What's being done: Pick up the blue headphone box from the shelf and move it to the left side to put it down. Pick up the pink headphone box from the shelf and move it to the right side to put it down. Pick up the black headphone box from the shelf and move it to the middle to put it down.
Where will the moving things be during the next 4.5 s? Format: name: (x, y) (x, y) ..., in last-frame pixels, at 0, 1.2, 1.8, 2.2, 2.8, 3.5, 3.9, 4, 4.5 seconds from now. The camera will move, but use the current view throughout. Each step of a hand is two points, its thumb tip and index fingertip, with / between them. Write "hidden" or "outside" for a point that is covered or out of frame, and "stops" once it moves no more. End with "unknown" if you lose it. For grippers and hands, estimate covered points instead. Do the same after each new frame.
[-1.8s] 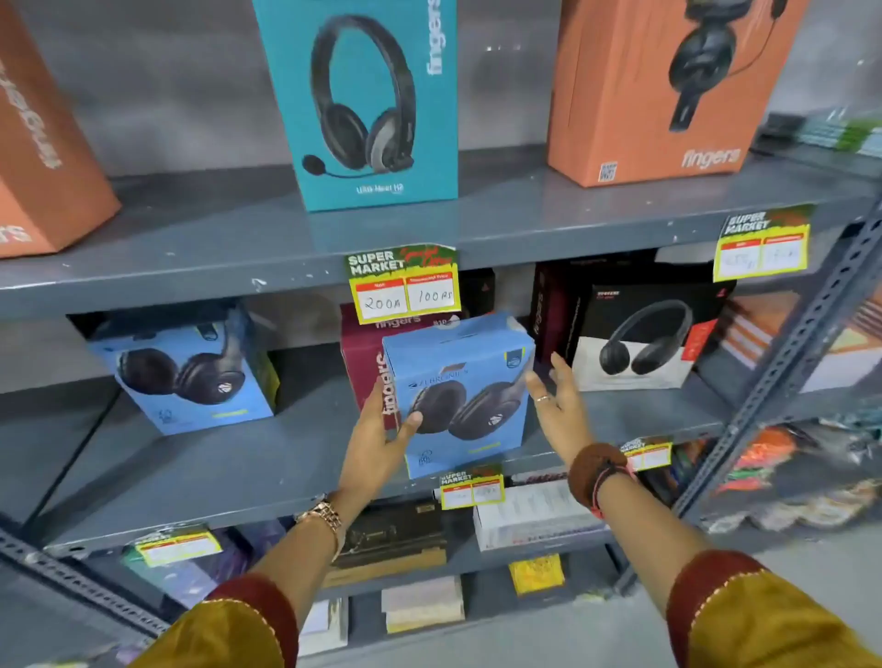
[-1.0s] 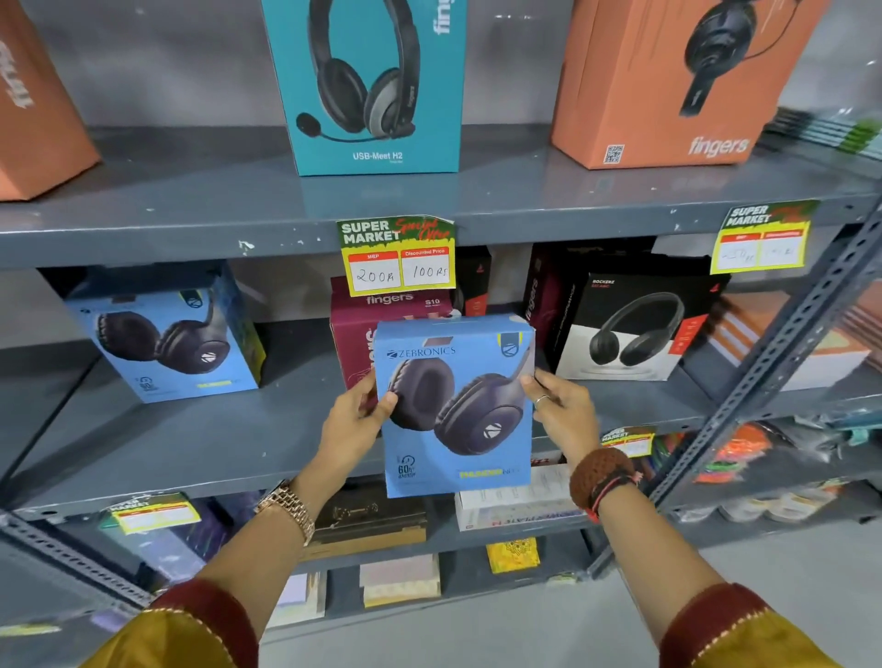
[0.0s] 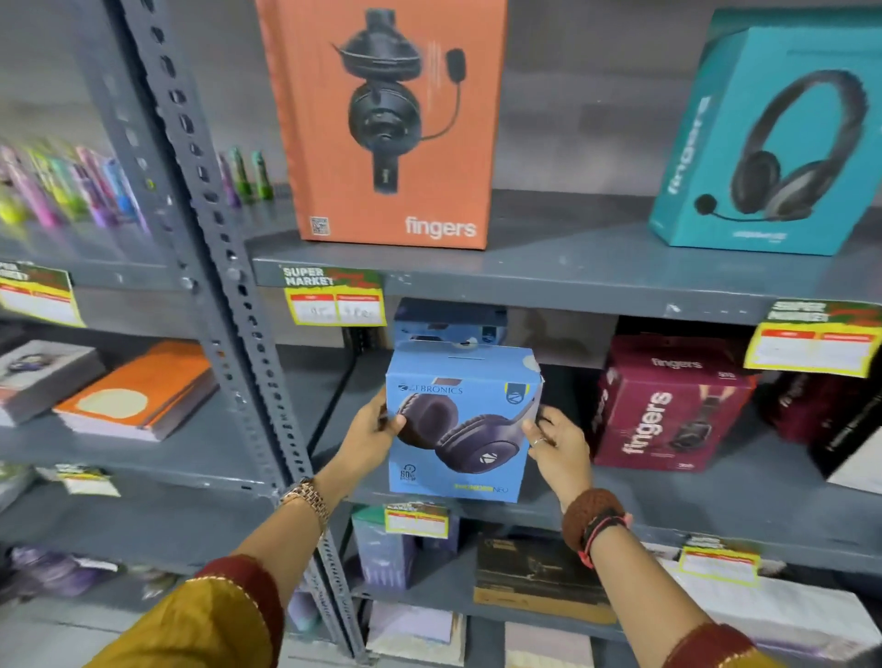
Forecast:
blue Zebronics headphone box: (460, 427) (444, 410) stops
pink Fingers headphone box: (668, 406) (668, 406) (668, 406) (694, 421) (648, 473) (578, 433) (560, 433) stops
left hand: (397, 418)/(402, 389) (430, 485)/(428, 469) (620, 422)/(590, 405) (630, 429)/(626, 404) (611, 461)/(583, 431) (542, 480)/(525, 436) (625, 510)/(628, 474) (693, 518)/(700, 484) outside
right hand: (522, 421)/(523, 411) (629, 482)/(627, 464) (730, 415)/(738, 399) (752, 423)/(745, 406) (726, 470)/(714, 444) (653, 468)/(650, 432) (783, 520)/(765, 484) (858, 535)/(838, 501) outside

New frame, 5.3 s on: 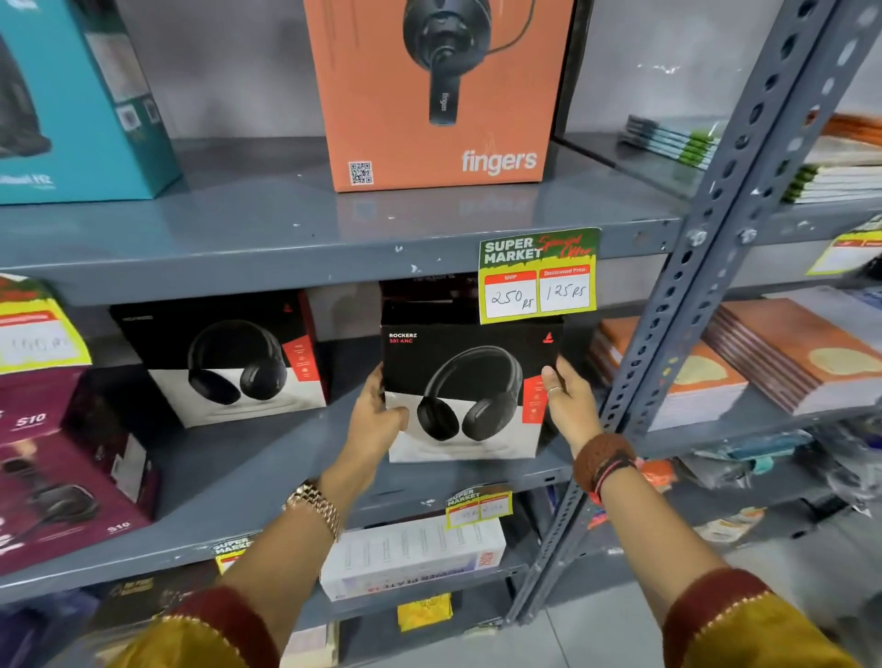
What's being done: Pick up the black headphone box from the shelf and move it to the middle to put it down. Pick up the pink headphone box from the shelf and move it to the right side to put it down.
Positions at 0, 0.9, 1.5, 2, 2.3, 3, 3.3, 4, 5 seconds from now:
pink Fingers headphone box: (58, 475) (58, 475) (58, 475) (58, 475) (58, 475) (6, 495) (21, 570) (417, 459) (459, 391)
black and white headphone box: (469, 390) (312, 428) (236, 415) (233, 429) stops
left hand: (399, 427)/(389, 365) (222, 487)/(219, 417) (150, 474)/(127, 412) (97, 535)/(97, 480) outside outside outside (360, 504)/(343, 459) (400, 416)/(398, 381)
right hand: (545, 371)/(550, 357) (393, 393)/(409, 371) (318, 404)/(336, 366) (287, 501)/(309, 461) (132, 548)/(151, 518) outside/(44, 450) (40, 554)/(84, 501) (529, 432)/(505, 409) (556, 357)/(532, 354)

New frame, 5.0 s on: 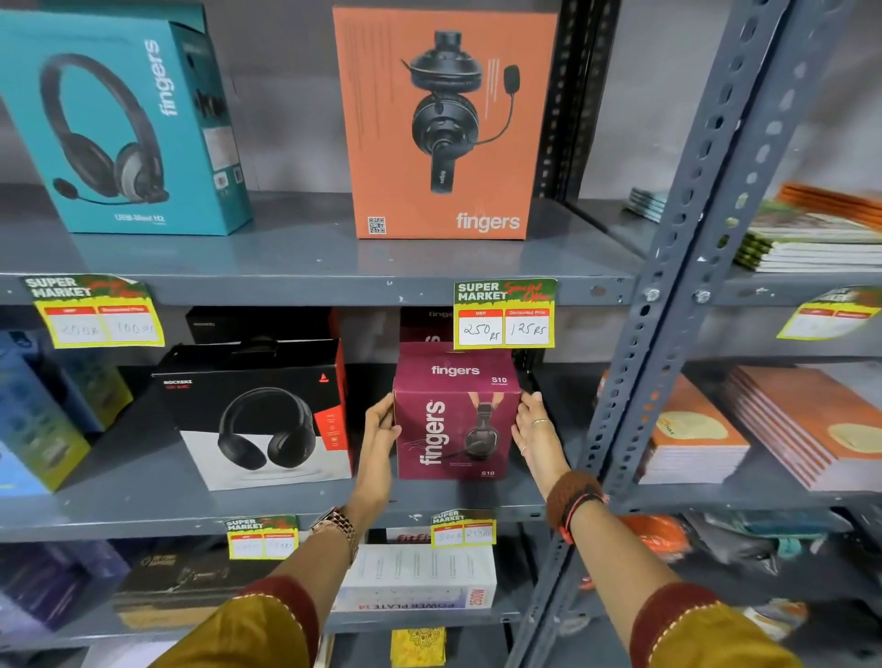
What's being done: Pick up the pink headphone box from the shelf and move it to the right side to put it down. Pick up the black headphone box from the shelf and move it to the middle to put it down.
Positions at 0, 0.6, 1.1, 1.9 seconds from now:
left hand: (393, 427)/(396, 397) (178, 444)/(176, 422) (117, 393)/(161, 386) (74, 431)/(100, 416)
right hand: (535, 391)/(521, 389) (418, 405)/(409, 390) (325, 365)/(344, 384) (325, 414)/(335, 433)

